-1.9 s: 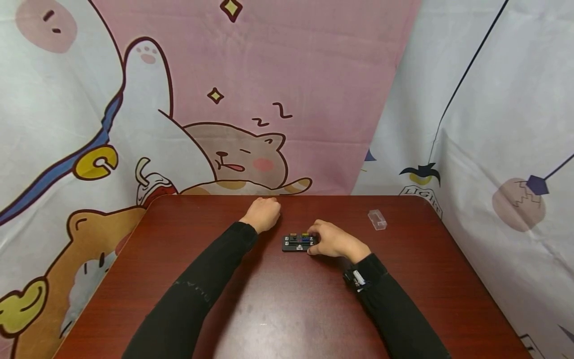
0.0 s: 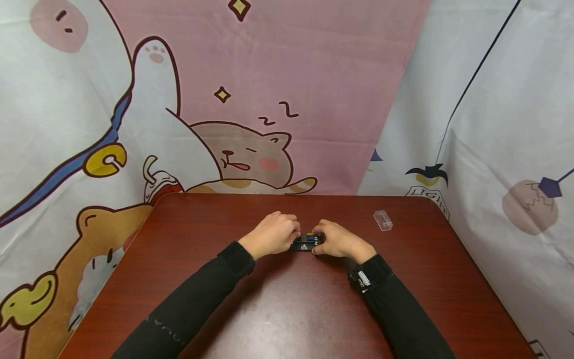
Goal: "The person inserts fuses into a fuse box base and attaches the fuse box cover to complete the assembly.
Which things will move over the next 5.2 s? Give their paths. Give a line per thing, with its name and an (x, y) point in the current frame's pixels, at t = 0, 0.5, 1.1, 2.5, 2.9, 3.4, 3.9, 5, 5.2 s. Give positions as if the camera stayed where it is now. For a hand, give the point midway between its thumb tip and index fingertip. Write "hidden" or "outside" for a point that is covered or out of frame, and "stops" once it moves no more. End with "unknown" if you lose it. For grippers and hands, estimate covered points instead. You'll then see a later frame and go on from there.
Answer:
left hand: (298, 237) (297, 240) (298, 240) (298, 241) (296, 240) (292, 243) stops

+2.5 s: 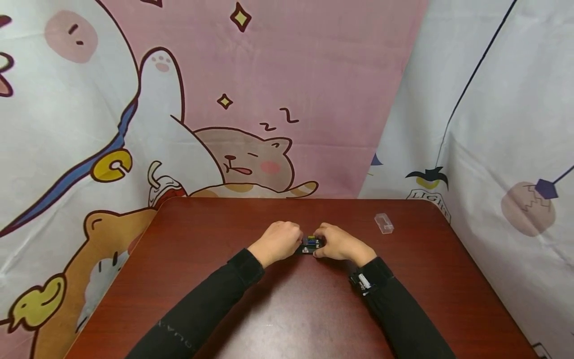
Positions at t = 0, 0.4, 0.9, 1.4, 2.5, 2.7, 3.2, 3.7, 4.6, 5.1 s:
right hand: (313, 249) (313, 250) (312, 249) (312, 249) (312, 249) (313, 249) (326, 245) (378, 218) (390, 229) (384, 224)

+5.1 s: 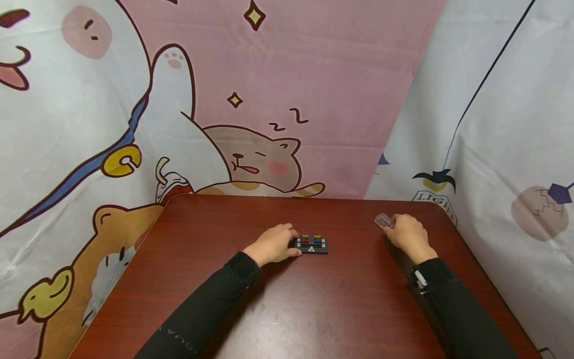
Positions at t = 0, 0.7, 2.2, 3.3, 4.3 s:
clear plastic fuse box cover: (385, 222) (350, 222) (314, 231) (312, 239) (312, 240)
left hand: (298, 248) (299, 248) (308, 231) (306, 239) (306, 241)
right hand: (391, 226) (355, 224) (318, 234) (315, 240) (314, 242)

